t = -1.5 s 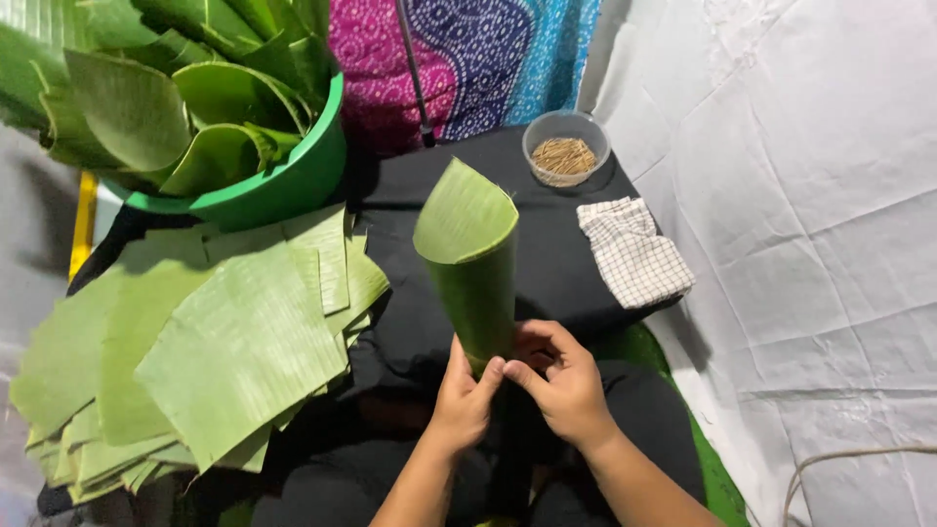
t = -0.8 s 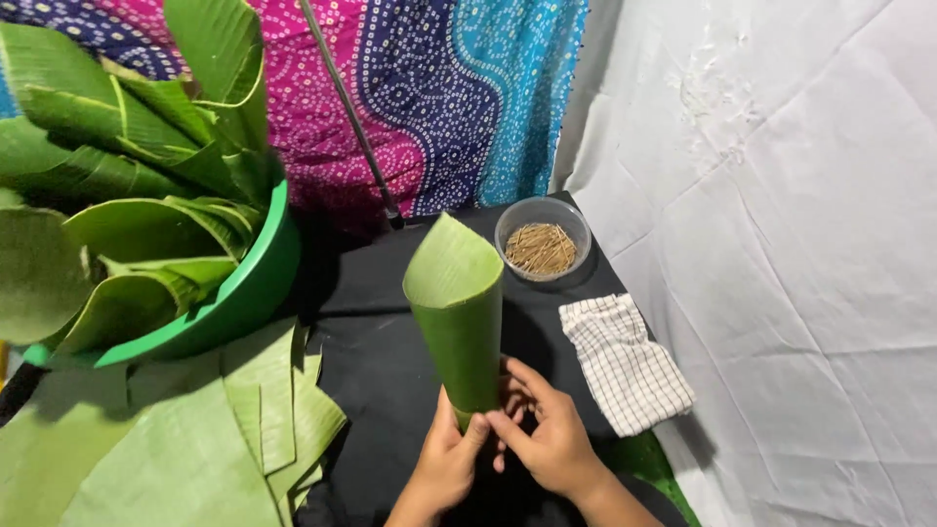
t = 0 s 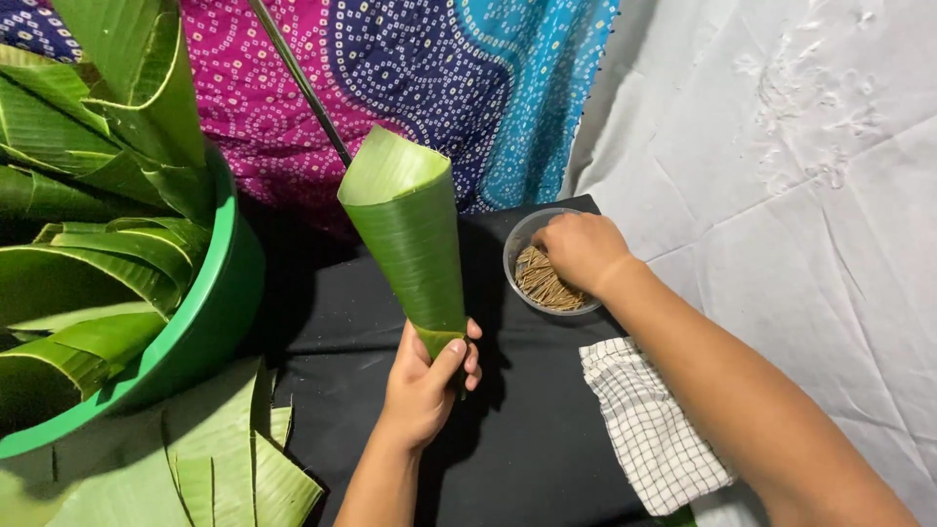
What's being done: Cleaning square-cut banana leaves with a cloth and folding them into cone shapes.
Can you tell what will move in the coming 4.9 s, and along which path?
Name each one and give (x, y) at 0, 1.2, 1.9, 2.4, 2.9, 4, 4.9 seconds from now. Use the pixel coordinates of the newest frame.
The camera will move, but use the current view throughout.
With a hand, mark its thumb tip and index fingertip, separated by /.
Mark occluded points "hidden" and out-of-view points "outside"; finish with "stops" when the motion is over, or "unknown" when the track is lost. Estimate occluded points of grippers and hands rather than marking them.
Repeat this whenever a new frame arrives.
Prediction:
banana leaf cone: (410, 237) (375, 310) (447, 438) (481, 466) (510, 476) (563, 509) (537, 520)
small wooden toothpick: hidden (575, 248) outside outside hidden hidden hidden
left hand: (463, 348)/(455, 302) (435, 442)/(419, 378) outside outside outside outside outside
right hand: (551, 243)/(548, 248) (589, 252)/(583, 246) outside outside outside outside outside

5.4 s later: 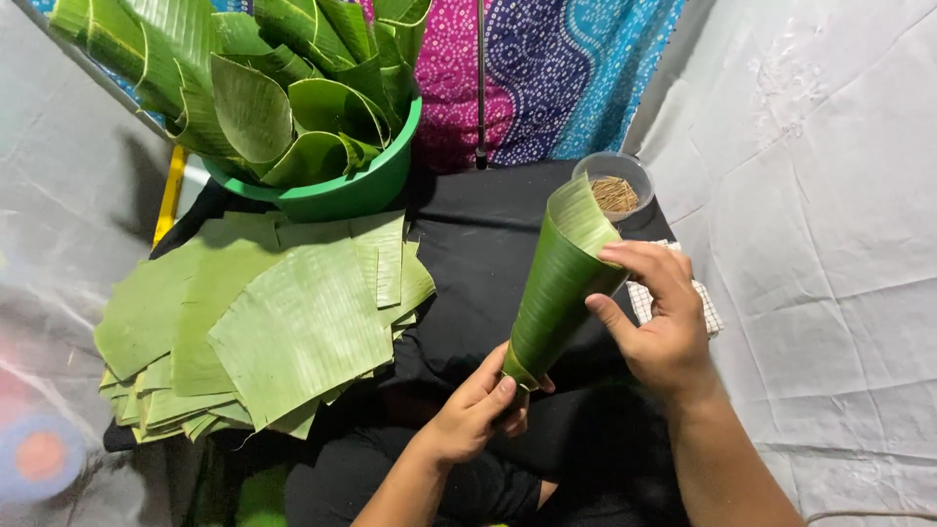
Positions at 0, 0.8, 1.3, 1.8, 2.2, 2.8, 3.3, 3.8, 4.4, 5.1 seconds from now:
banana leaf cone: (562, 281) (499, 315) (499, 315) (489, 337) (502, 299) (483, 333) (488, 330) (480, 348) (493, 302) (484, 306)
white checkered cloth: (700, 300) (645, 274) (637, 246) (484, 291) (467, 336) (498, 292) (497, 277) (467, 308) (452, 337) (592, 264)
left hand: (513, 376)/(534, 337) (480, 366)/(495, 363) (482, 366)/(496, 365) (477, 374)/(487, 373) (481, 385)/(491, 382) (478, 374)/(488, 372) (476, 376)/(487, 373) (475, 377)/(483, 378) (472, 378)/(475, 384) (479, 379)/(474, 361)
right hand: (586, 302)/(599, 256) (638, 292)/(656, 266) (670, 283)/(662, 251) (507, 310)/(488, 291) (494, 364)/(479, 339) (520, 312)/(511, 290) (512, 277)/(512, 264) (481, 317)/(471, 305) (459, 350)/(453, 339) (537, 298)/(556, 259)

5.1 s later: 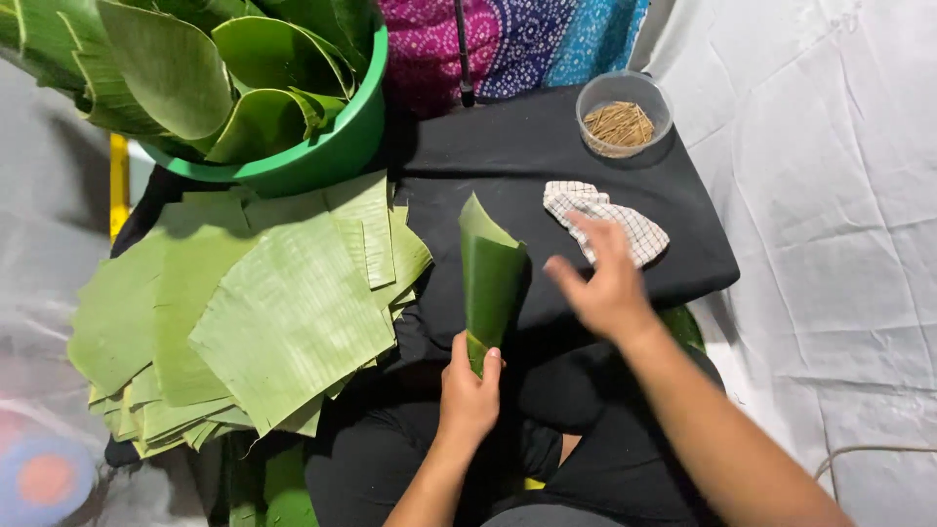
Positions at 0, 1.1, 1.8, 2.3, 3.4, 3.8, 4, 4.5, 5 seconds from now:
banana leaf cone: (490, 275) (495, 273) (493, 255) (487, 291) (497, 258) (487, 287) (502, 264) (497, 275) (478, 278)
white checkered cloth: (612, 220) (582, 214) (461, 303) (480, 231) (471, 298) (501, 221) (463, 328) (564, 193) (586, 225)
left hand: (492, 356)/(484, 337) (486, 347)/(488, 347) (482, 348)/(487, 342) (484, 349)/(488, 345) (486, 358)/(490, 348) (481, 353)/(486, 344) (481, 363)/(486, 360) (483, 363)/(487, 347) (466, 367)/(457, 334)
right hand: (550, 264)/(569, 217) (567, 249)/(563, 218) (475, 323)/(444, 306) (509, 260)/(481, 235) (484, 316)/(458, 299) (521, 241)/(494, 220) (470, 347)/(450, 341) (584, 205)/(578, 176) (507, 333)/(507, 289)

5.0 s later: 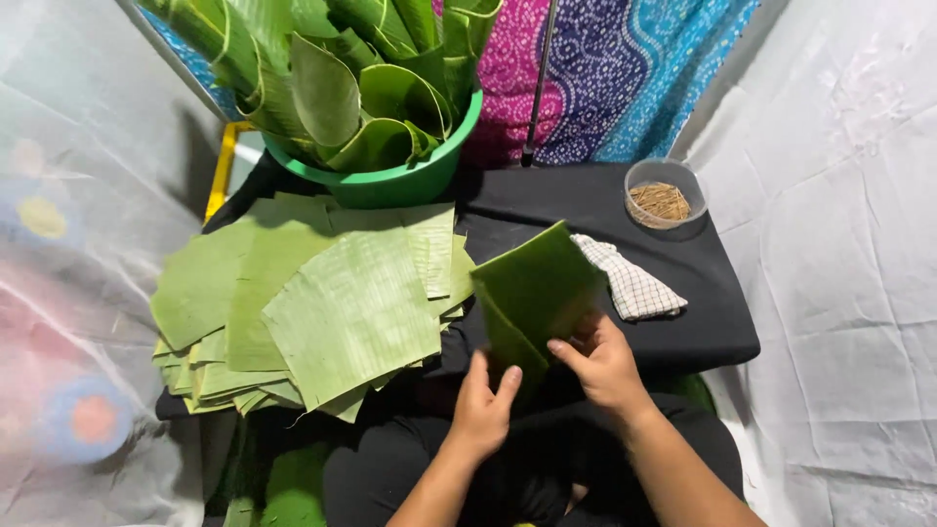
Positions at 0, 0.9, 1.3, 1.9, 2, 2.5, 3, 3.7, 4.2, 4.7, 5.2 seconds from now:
banana leaf cone: (533, 297) (345, 81) (353, 100) (378, 130) (372, 133) stops
white checkered cloth: (632, 283) (632, 283) (632, 283) (632, 283) (632, 283) (632, 283) (632, 283) (632, 283) (677, 235) (621, 271) (534, 285)
square-cut banana leaf: (353, 313) (353, 313) (353, 313) (353, 313) (353, 313) (340, 294) (350, 293) (552, 291) (606, 269) (573, 284) (579, 279)
left hand: (515, 375)/(507, 345) (340, 125)/(326, 110) (327, 131)/(255, 83) (344, 149)/(343, 118) (331, 168)/(336, 115) (288, 328)/(258, 325) (319, 327)/(270, 308) (492, 289)/(488, 297) (534, 273)/(537, 281) (529, 284)/(521, 301) (512, 289)/(505, 293)
right hand: (554, 349)/(558, 310) (377, 97)/(381, 80) (401, 126)/(397, 105) (418, 145)/(394, 112) (409, 149)/(387, 105) (407, 288)/(415, 244) (432, 280)/(437, 255) (644, 265)/(637, 242) (691, 269)/(697, 243) (626, 300)/(624, 279) (525, 306)/(521, 284)

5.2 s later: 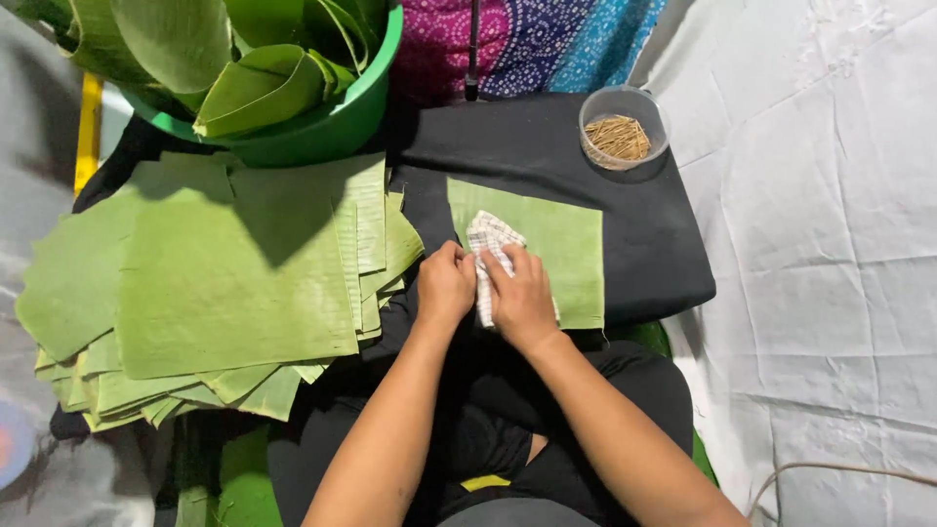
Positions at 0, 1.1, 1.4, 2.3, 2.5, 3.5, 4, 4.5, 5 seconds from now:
white checkered cloth: (493, 256) (580, 235) (476, 235) (479, 202) (534, 191) (618, 236) (606, 214) (509, 288) (646, 238)
right hand: (485, 279)/(480, 254) (601, 268)/(582, 234) (475, 271)/(465, 237) (485, 219)/(463, 203) (535, 208)/(517, 185) (631, 253)/(607, 227) (615, 231)/(587, 216) (505, 307)/(487, 312) (653, 285)/(623, 242)

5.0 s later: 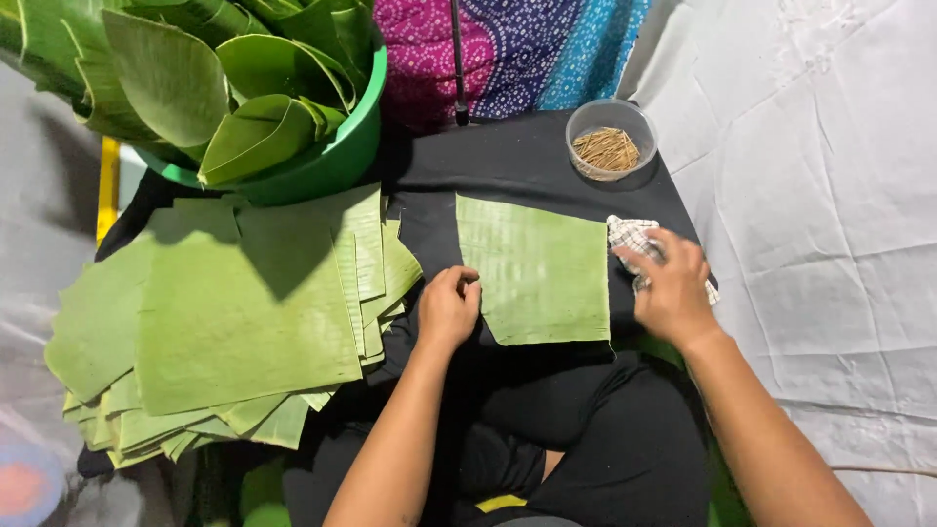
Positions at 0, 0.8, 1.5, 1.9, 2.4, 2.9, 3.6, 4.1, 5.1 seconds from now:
white checkered cloth: (638, 246) (656, 297) (650, 242) (487, 265) (588, 239) (473, 285) (476, 289) (604, 228) (527, 260)
square-cut banana leaf: (537, 271) (550, 284) (538, 268) (555, 259) (524, 262) (539, 257) (544, 255) (534, 266) (538, 254)
left hand: (476, 287)/(475, 280) (452, 325)/(472, 278) (453, 302)/(455, 311) stops
right hand: (650, 291)/(615, 252) (653, 244)/(648, 215) (640, 249)/(637, 227) (487, 272)/(484, 254) (577, 235)/(576, 217) (456, 293)/(439, 279) (455, 302)/(440, 281) (597, 221)/(591, 203) (525, 257)/(508, 249)

